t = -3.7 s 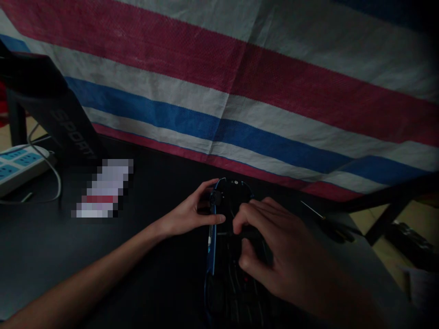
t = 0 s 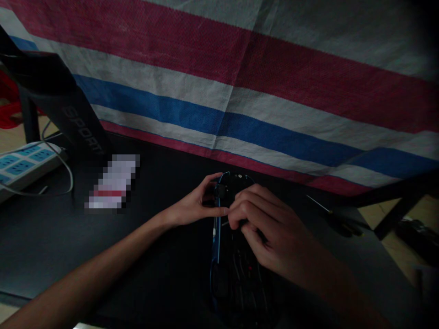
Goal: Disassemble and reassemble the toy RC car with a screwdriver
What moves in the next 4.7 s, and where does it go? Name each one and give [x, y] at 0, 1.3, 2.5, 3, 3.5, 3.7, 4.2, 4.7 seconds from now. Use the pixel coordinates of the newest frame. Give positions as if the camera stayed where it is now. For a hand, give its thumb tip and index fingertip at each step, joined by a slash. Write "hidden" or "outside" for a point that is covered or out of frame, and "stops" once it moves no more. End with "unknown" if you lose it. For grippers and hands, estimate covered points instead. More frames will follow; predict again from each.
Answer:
black-handled screwdriver: [244, 224] [244, 215] [243, 210] [252, 208] [233, 210] [260, 208] [283, 222] [282, 227]
left hand: [229, 218]/[229, 175] [230, 216]/[228, 175] [230, 215]/[229, 175] [230, 215]/[229, 175] [227, 219]/[228, 176] [231, 212]/[229, 176] [229, 207]/[229, 175] [225, 209]/[226, 175]
right hand: [247, 220]/[234, 233] [233, 215]/[230, 216] [236, 213]/[231, 204] [255, 216]/[236, 215] [233, 221]/[224, 223] [267, 199]/[261, 187] [275, 219]/[269, 212] [273, 215]/[269, 207]

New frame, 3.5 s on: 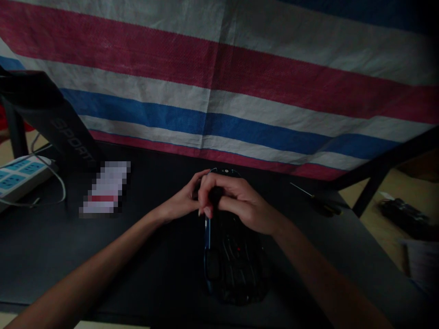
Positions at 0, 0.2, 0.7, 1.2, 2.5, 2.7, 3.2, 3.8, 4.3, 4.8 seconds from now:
black toy car chassis: [233, 239] [233, 239] [233, 239] [233, 239] [235, 235] [236, 240] [281, 234] [276, 224] [271, 228] [271, 226]
blue toy car body shell: [208, 232] [209, 227] [206, 229] [207, 230] [211, 226] [211, 229] [231, 229] [225, 227] [221, 228] [221, 228]
black-handled screwdriver: [215, 196] [239, 194] [270, 210] [269, 214] hidden hidden hidden hidden hidden hidden
left hand: [215, 209]/[215, 171] [219, 203]/[216, 172] [217, 200]/[217, 171] [214, 201]/[214, 171] [216, 202]/[216, 180] [216, 202]/[216, 181] [217, 199]/[218, 181] [212, 189]/[207, 170] [166, 166]/[151, 149] [188, 172]/[183, 156]
right hand: [215, 207]/[206, 207] [244, 185]/[238, 175] [262, 208]/[257, 202] [260, 204]/[257, 197] [211, 179]/[220, 163] [209, 200]/[220, 169] [272, 192]/[264, 179] [283, 203]/[277, 195] [279, 205]/[274, 198] [281, 206]/[275, 197]

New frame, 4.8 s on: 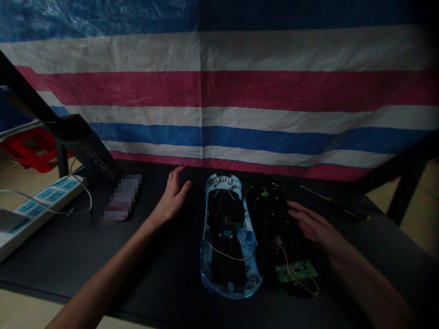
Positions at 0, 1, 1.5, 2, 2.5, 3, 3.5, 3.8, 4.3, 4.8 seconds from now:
left hand: [189, 181]/[186, 168] [211, 198]/[210, 184] stops

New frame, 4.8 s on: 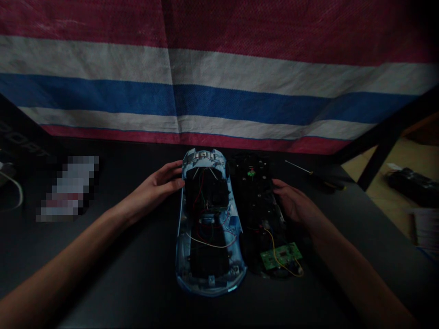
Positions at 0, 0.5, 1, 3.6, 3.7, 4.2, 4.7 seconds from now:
black toy car chassis: [263, 215] [264, 215] [266, 214] [289, 214] [289, 214] [289, 211] [262, 219]
blue toy car body shell: [209, 221] [209, 221] [209, 219] [205, 222] [204, 222] [206, 223] [197, 227]
right hand: [270, 191]/[263, 181] [271, 191]/[262, 181] [272, 190]/[263, 181] [296, 190]/[267, 188] [298, 190]/[268, 186] [311, 182]/[264, 175] unknown

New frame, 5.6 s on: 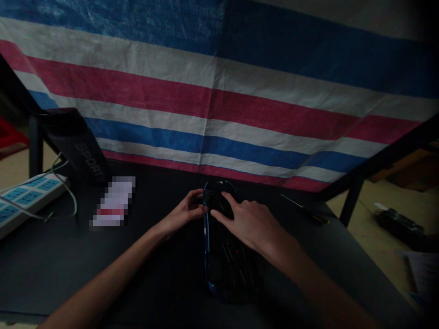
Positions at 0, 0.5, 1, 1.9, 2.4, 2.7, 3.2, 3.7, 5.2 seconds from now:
black-handled screwdriver: hidden [269, 230] [269, 230] [269, 230] [269, 230] [269, 230] [269, 230] [265, 226] [269, 208]
right hand: [214, 211]/[224, 196] [239, 208]/[232, 192] [259, 236]/[259, 235] [254, 223]/[252, 224] [250, 224]/[247, 222] [252, 222]/[251, 222] [247, 223]/[246, 220] [253, 216]/[252, 210] [264, 211]/[267, 199]

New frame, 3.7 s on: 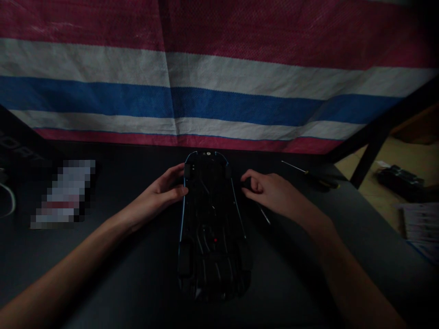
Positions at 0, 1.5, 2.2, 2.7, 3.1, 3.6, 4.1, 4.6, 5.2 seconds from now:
black-handled screwdriver: [257, 201] [258, 180] [265, 185] [264, 187] [266, 190] [268, 191] [258, 187] [263, 188] [263, 188]
right hand: [244, 191]/[242, 184] [253, 186]/[254, 168] [252, 182]/[248, 176] [251, 179]/[251, 177] [253, 184]/[250, 180] [263, 186]/[257, 177] [263, 183]/[246, 176] [257, 183]/[250, 178] [258, 186]/[248, 180]

